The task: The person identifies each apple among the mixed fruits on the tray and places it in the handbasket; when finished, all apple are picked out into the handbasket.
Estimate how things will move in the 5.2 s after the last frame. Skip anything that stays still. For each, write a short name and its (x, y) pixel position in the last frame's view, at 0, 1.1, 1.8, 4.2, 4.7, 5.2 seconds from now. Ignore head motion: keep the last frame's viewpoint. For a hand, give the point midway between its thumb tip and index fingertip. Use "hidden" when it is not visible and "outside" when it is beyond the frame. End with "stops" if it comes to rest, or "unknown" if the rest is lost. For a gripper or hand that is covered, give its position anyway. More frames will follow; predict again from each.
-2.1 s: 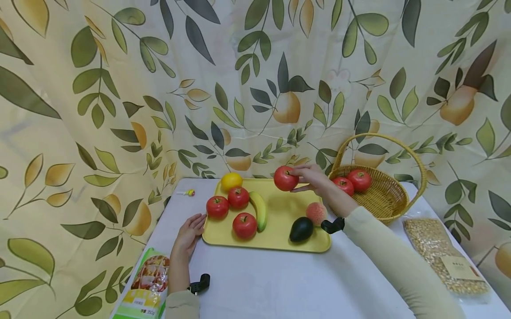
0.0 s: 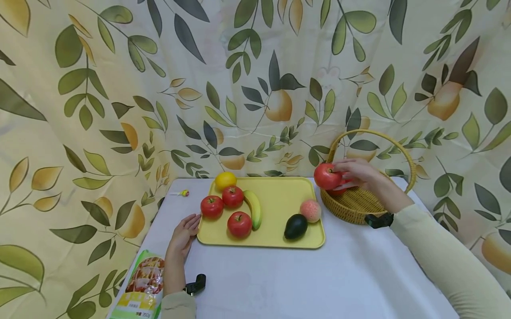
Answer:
red apple: (327, 176) (352, 185) (362, 183) hidden (373, 188) (373, 188)
right hand: (341, 167) (362, 177) (376, 176) unknown

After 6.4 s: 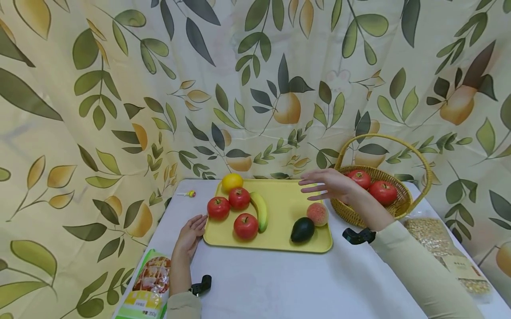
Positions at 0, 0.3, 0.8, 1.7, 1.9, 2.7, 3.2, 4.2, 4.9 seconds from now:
red apple: (246, 227) (246, 227) (246, 227) (246, 227) (246, 227) (245, 227) (246, 228) (270, 209) (301, 195)
right hand: (313, 177) (302, 184) (287, 189) (267, 210) (264, 214) (256, 218) (257, 219) (282, 200) (314, 187)

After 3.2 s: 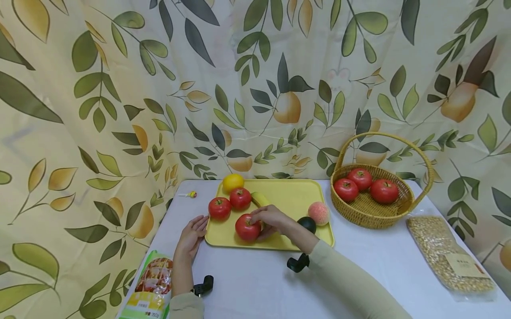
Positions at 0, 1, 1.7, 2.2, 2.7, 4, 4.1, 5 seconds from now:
red apple: (248, 228) (271, 209) (302, 195) (328, 186) (346, 184) (368, 192) (369, 193) (368, 204)
right hand: (258, 219) (283, 200) (315, 186) (340, 178) (359, 176) (377, 183) (378, 185) (376, 196)

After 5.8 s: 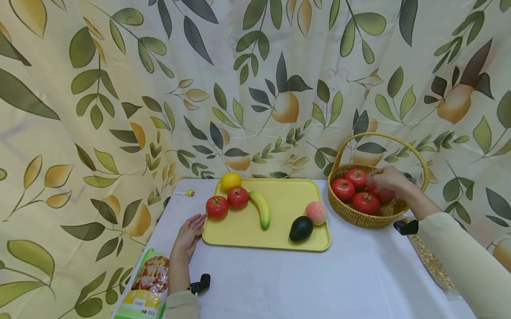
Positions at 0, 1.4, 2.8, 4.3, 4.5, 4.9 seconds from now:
right hand: (376, 179) (301, 179) (262, 190) (251, 191) stops

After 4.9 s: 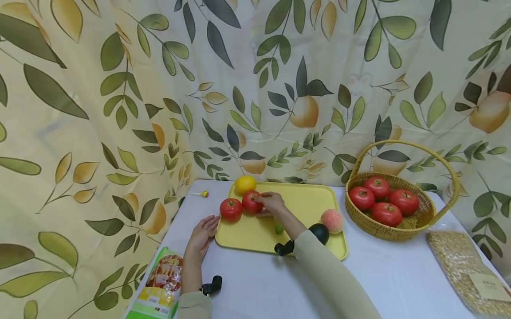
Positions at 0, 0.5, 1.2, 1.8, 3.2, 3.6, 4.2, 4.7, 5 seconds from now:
red apple: (252, 202) (254, 203) (263, 203) (282, 199) (321, 187) (330, 182) (352, 181) (369, 181) (377, 179)
right hand: (266, 197) (268, 198) (277, 198) (297, 194) (335, 181) (343, 178) (365, 176) (384, 177) (392, 175)

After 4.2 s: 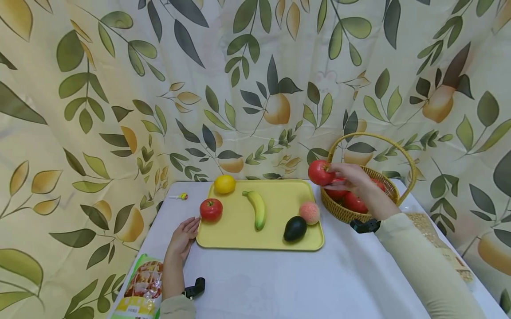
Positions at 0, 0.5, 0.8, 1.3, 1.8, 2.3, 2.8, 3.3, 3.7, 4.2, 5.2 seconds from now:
red apple: (321, 173) (337, 172) (343, 170) (351, 167) (360, 165) stops
right hand: (336, 169) (353, 168) (360, 166) (370, 165) (378, 163) (382, 164) (383, 166) (375, 155) (361, 154) (338, 159) (297, 169)

